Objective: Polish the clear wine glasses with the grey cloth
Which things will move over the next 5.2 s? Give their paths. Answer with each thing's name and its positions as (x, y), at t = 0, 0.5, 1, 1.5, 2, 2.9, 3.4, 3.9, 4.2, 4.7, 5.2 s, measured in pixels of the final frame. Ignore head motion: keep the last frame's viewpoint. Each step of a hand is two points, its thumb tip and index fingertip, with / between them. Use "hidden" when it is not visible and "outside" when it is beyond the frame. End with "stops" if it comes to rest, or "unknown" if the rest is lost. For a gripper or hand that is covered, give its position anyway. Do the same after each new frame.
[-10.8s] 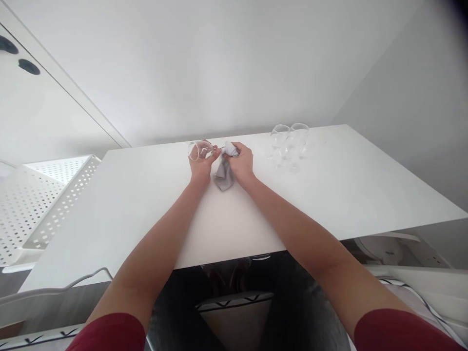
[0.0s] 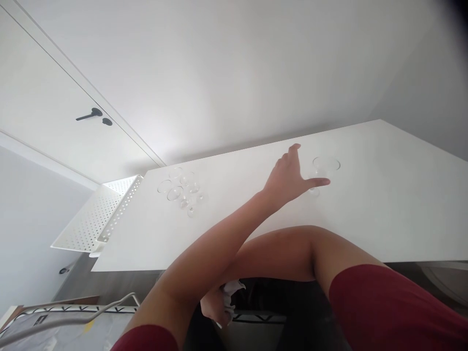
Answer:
grey cloth: hidden (232, 297) (231, 295) (233, 294) (233, 295) (187, 261) (237, 184) (244, 181) (246, 183) (252, 182) (258, 178)
clear wine glass: (322, 172) (301, 171) (136, 227) (155, 211) (161, 208) stops
left hand: (328, 179)/(303, 145) (320, 182)/(303, 155) (151, 226)/(133, 217) (163, 209)/(150, 203) (168, 207)/(155, 200) (143, 243)/(163, 236) (229, 179)/(229, 178) (220, 170)/(221, 167) (230, 176)/(231, 165) (234, 178)/(233, 168) (234, 178)/(230, 177)

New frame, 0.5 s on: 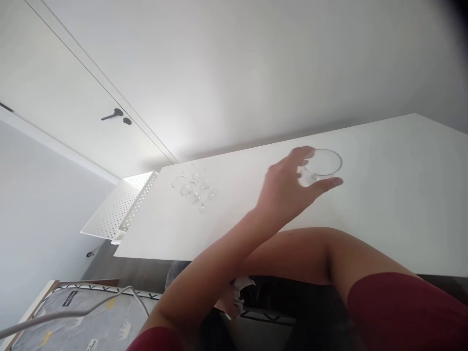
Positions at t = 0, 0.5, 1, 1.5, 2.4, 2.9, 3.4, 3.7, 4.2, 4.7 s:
grey cloth: (241, 291) (240, 289) (242, 288) (242, 289) (199, 252) (249, 181) (256, 178) (258, 180) (265, 179) (271, 175)
clear wine glass: (320, 168) (154, 217) (170, 204) (175, 201) stops
left hand: (342, 180)/(323, 151) (167, 216)/(151, 207) (177, 202)/(165, 196) (182, 200)/(170, 193) (159, 232)/(177, 227) (242, 175)/(241, 174) (232, 166)/(233, 164) (242, 172)/(243, 161) (246, 175)/(245, 165) (246, 174)/(242, 173)
right hand: (238, 319)/(237, 304) (239, 319)/(235, 306) (240, 315)/(240, 301) (237, 316)/(237, 303) (176, 228)/(176, 240) (265, 149)/(251, 158) (273, 152)/(271, 143) (273, 169)/(273, 152) (282, 170)/(284, 157) (291, 158)/(290, 160)

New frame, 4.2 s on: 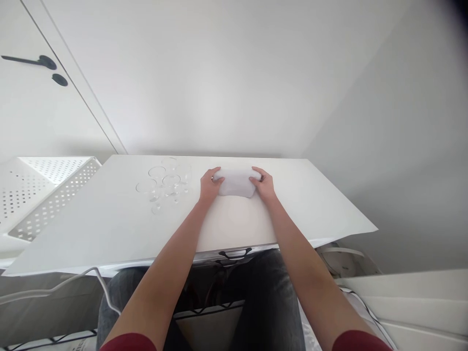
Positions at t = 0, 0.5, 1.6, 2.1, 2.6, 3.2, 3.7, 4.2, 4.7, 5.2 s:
grey cloth: (236, 183) (241, 181) (245, 178) (247, 178) (243, 175) (238, 175) (235, 175) (235, 178) (239, 177) (241, 177)
clear wine glass: (171, 184) (171, 184) (176, 186) (229, 174) (230, 168) (233, 171) stops
left hand: (222, 177)/(222, 169) (223, 177)/(219, 176) (171, 192)/(171, 189) (229, 166)/(227, 165) (226, 163)/(224, 162) (235, 165)/(231, 165) (226, 161)/(230, 172) stops
right hand: (250, 177)/(251, 168) (256, 169)/(254, 172) (254, 168)/(250, 169) (254, 167)/(251, 168) (246, 169)/(248, 173) (234, 179)/(241, 159) (237, 176)/(236, 164) (240, 172)/(235, 166) (241, 173)/(239, 167) (245, 170)/(242, 168)

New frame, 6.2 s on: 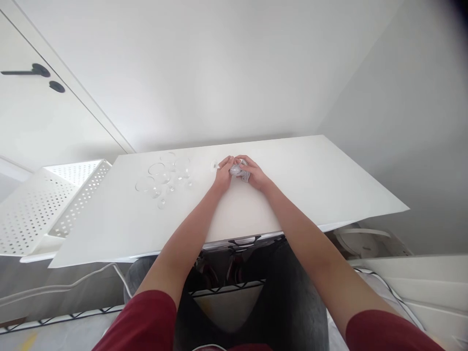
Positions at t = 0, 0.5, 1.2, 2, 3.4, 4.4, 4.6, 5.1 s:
grey cloth: (240, 171) (249, 165) (249, 166) (252, 162) (259, 184) (251, 176) (246, 180) (241, 163)
clear wine glass: (232, 169) (239, 167) (239, 170) (242, 169) (246, 186) (242, 179) (241, 182) (233, 166)
left hand: (235, 156)/(236, 165) (242, 173)/(239, 162) (230, 178)/(234, 169) (233, 176)/(233, 186) (243, 193)/(241, 197) (238, 186)/(235, 184) (237, 186)/(234, 185) (228, 173)/(222, 179)
right hand: (241, 165)/(238, 160) (249, 163)/(250, 156) (251, 163)/(250, 157) (262, 156)/(256, 158) (253, 188)/(243, 185) (252, 176)/(252, 178) (247, 177)/(240, 173) (246, 165)/(240, 156)

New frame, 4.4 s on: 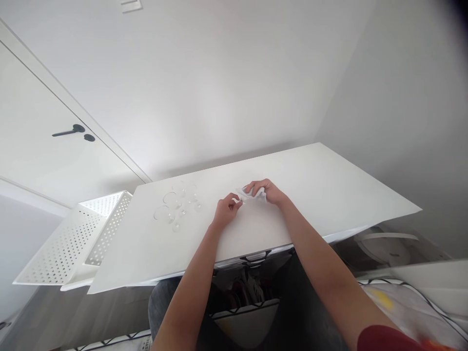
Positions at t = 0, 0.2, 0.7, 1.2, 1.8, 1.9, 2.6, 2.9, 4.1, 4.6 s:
grey cloth: (252, 195) (249, 198) (242, 183) (241, 193) (233, 188) (237, 188) (235, 193) (237, 196) (237, 205) (237, 205)
clear wine glass: (245, 198) (244, 201) (236, 186) (237, 195) (231, 193) (231, 189) (229, 188) (229, 192) (231, 193) (226, 192)
left hand: (242, 204)/(240, 202) (242, 205)/(238, 204) (232, 194)/(227, 200) (238, 204)/(234, 205) (235, 196)/(234, 195) (240, 199)/(239, 198) (233, 198)/(234, 201) (239, 198)/(227, 192) (229, 190)/(235, 187) (219, 187)/(225, 184)
right hand: (253, 194)/(253, 196) (249, 195)/(242, 192) (247, 185)/(240, 177) (242, 189)/(240, 190) (238, 186)/(234, 182) (237, 185)/(234, 183) (235, 187)/(234, 195) (235, 195)/(235, 198) (234, 199)/(231, 198) (232, 202)/(232, 201)

